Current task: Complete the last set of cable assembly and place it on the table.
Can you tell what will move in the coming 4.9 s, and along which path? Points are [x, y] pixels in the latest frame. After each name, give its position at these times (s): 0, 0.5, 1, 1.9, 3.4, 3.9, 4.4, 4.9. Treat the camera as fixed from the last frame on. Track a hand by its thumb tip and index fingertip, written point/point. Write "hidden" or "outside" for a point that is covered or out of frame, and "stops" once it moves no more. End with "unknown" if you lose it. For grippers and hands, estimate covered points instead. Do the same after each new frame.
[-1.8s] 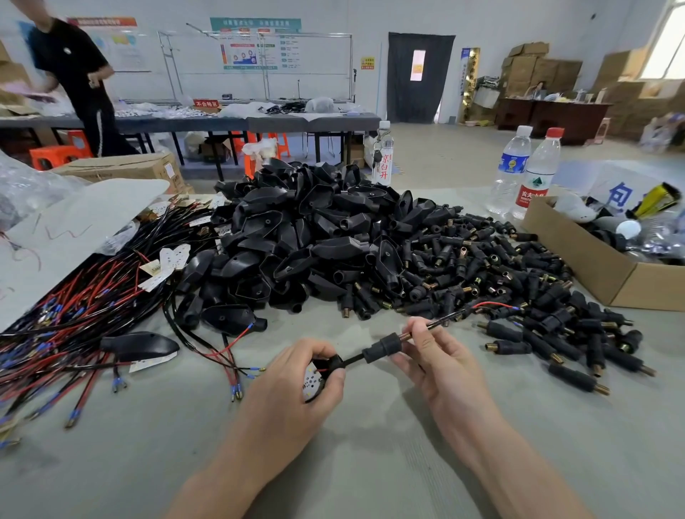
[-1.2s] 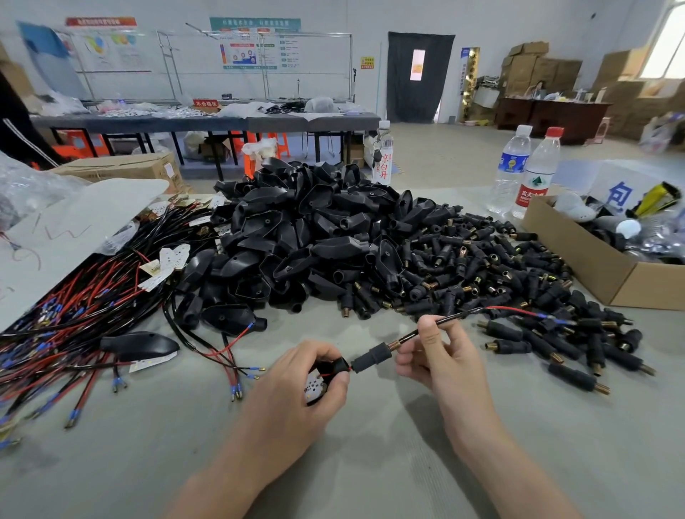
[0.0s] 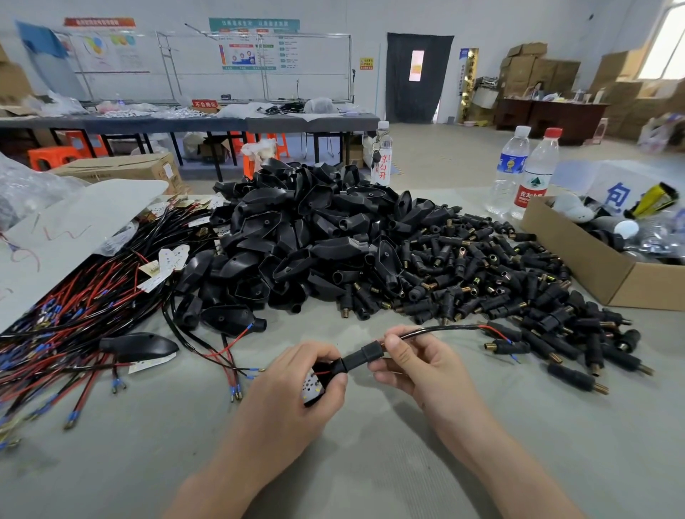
left hand: [343, 381]/[342, 369] [343, 383]/[344, 372] [345, 385]/[344, 372] [337, 376]/[342, 363] [340, 369]/[354, 379] [341, 364]/[363, 384] [342, 367]/[354, 390] [348, 367]/[358, 380]
right hand: [389, 337]/[381, 337] [387, 337]/[379, 341] [383, 339]/[380, 348] [385, 341]/[382, 335] [389, 333]/[381, 323] [391, 333]/[381, 315] [391, 336]/[380, 318] [386, 336]/[379, 321]

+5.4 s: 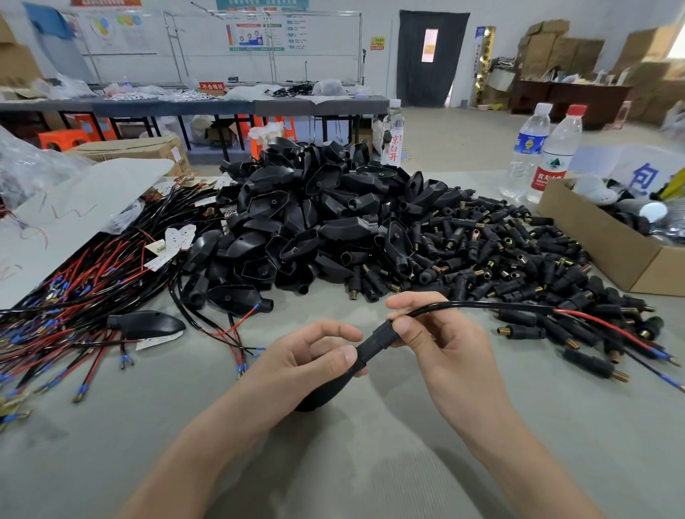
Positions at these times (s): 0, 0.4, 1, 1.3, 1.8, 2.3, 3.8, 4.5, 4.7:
black lamp assembly with stem and cable: [368, 348] [365, 347] [369, 340] [362, 339] [356, 338] [349, 346] [351, 339] [79, 324] outside
left hand: [351, 349]/[363, 339] [351, 346]/[362, 335] [354, 348]/[361, 319] [358, 344]/[354, 310] [353, 348]/[356, 325] [355, 357]/[359, 325] [341, 355]/[334, 346] outside outside
right hand: [396, 318]/[386, 305] [395, 315]/[384, 300] [367, 337]/[357, 323] [401, 308]/[362, 306] [400, 314]/[396, 316] [375, 329]/[381, 327] [403, 321]/[394, 323] [136, 367]/[108, 370] [65, 410]/[29, 405]

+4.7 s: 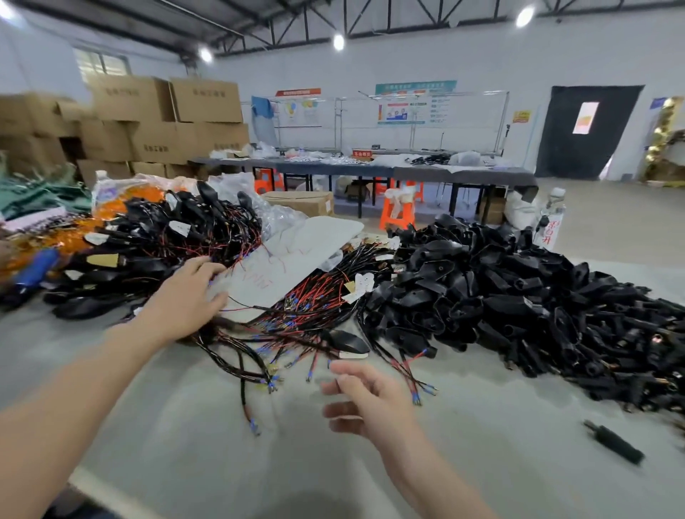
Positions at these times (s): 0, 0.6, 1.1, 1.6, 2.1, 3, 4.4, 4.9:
black lamp assembly with stem and cable: [171, 317] [198, 319] [198, 319] [198, 319] [198, 319] [198, 319] hidden hidden
black plastic lamp housing: [346, 341] [352, 344] [439, 344] [534, 403] [539, 402] [589, 422] [563, 396] [551, 396]
black and red cable with white LED board: hidden hidden [402, 347] [374, 348] [405, 315] [487, 401] [520, 397] [504, 414]
left hand: [223, 297]/[220, 273] [351, 342]/[354, 325] [442, 322]/[438, 349] [363, 318]/[352, 317] [402, 284]/[403, 286] [506, 406]/[504, 405] [526, 400]/[542, 397] [522, 407]/[547, 402]
right hand: [341, 382]/[327, 372] [497, 392]/[482, 377] [517, 365]/[492, 360] [527, 376]/[516, 374] [526, 372]/[519, 373] [584, 395]/[572, 387] [580, 393]/[555, 376] [576, 392]/[548, 374]

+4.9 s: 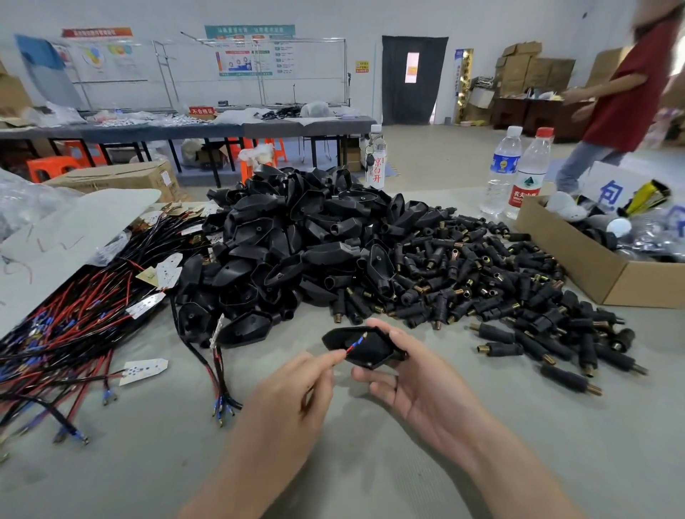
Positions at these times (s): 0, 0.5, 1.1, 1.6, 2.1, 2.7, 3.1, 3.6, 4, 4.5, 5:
black plastic lamp housing: [364, 346] [355, 346] [345, 361] [341, 360] [337, 357] [320, 358] [317, 368] [330, 369] [338, 365] [337, 385] [339, 370]
black and red cable with white LED board: [310, 391] [297, 389] [299, 390] [298, 390] [231, 418] [235, 415] [334, 359] [366, 347] [371, 345] [373, 353] [385, 348]
left hand: [332, 372]/[354, 358] [326, 364]/[344, 356] [326, 371]/[346, 356] [323, 369]/[343, 356] [323, 373]/[344, 362] [334, 375]/[350, 348] [334, 381]/[329, 362] [315, 361]/[308, 342] [310, 365]/[314, 377] [320, 364]/[325, 366] [321, 370]/[323, 359]
right hand: [385, 333]/[360, 322] [382, 334]/[359, 330] [370, 340]/[340, 349] [366, 341]/[339, 341] [366, 346]/[337, 345] [358, 346]/[340, 351] [371, 335]/[358, 343] [423, 321]/[410, 323] [390, 332]/[379, 336] [381, 347]/[381, 351] [387, 335]/[376, 339]

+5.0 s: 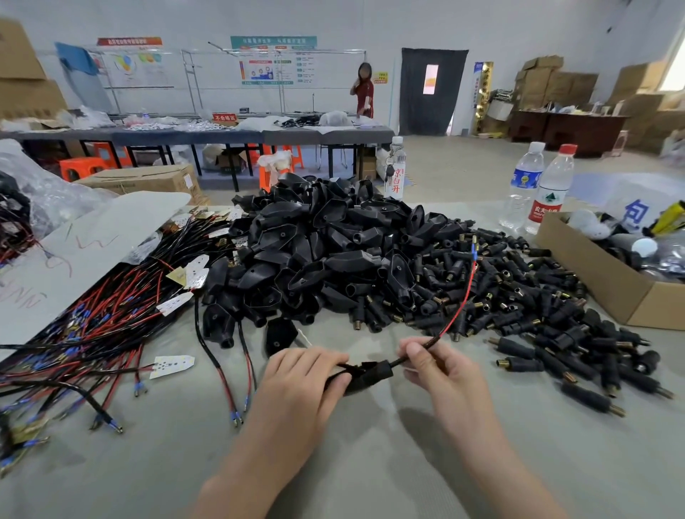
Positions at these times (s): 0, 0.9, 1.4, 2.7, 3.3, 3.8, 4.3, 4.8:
black plastic lamp housing: [361, 377] [379, 372] [375, 381] [365, 384] [317, 386] [218, 415] [195, 423] [173, 434]
black and red cable with white LED board: [407, 357] [444, 342] [441, 341] [451, 363] [418, 366] [293, 392] [280, 406] [277, 410]
left hand: [344, 375]/[345, 364] [357, 395]/[355, 369] [386, 408]/[370, 345] [344, 381]/[358, 376] [294, 377]/[309, 366] [378, 376]/[380, 344] [377, 379]/[378, 362] [363, 376]/[366, 380]
right hand: [409, 345]/[398, 348] [474, 320]/[456, 312] [464, 322]/[445, 315] [511, 325]/[480, 325] [495, 326]/[480, 327] [394, 348]/[374, 354] [381, 351]/[364, 365] [371, 368]/[368, 366]

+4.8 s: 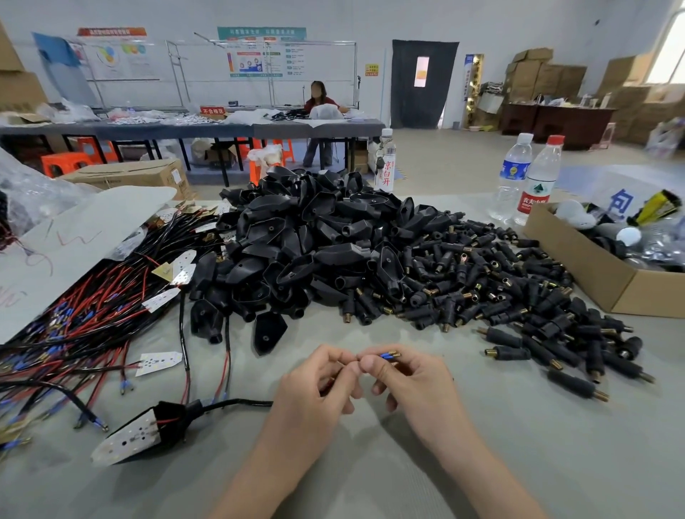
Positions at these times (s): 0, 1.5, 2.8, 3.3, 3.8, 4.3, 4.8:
black plastic lamp housing: [158, 430] [151, 431] [147, 432] [146, 432] [145, 432] [145, 435] [137, 441]
black and red cable with white LED board: [265, 403] [265, 403] [259, 404] [262, 402] [259, 401] [242, 407] [242, 410]
black rubber stem with brass thread: hidden [400, 342] [370, 354] [361, 362] [358, 361] [362, 353] [357, 354]
left hand: [352, 368]/[355, 372] [349, 365]/[346, 381] [344, 361]/[352, 366] [376, 391]/[370, 353] [356, 366]/[356, 364] [331, 345]/[341, 340] [329, 349]/[345, 345]
right hand: [360, 359]/[357, 358] [409, 329]/[387, 337] [381, 348]/[374, 343] [384, 351]/[374, 344] [376, 356]/[367, 355] [388, 345]/[383, 350] [385, 345]/[376, 347]

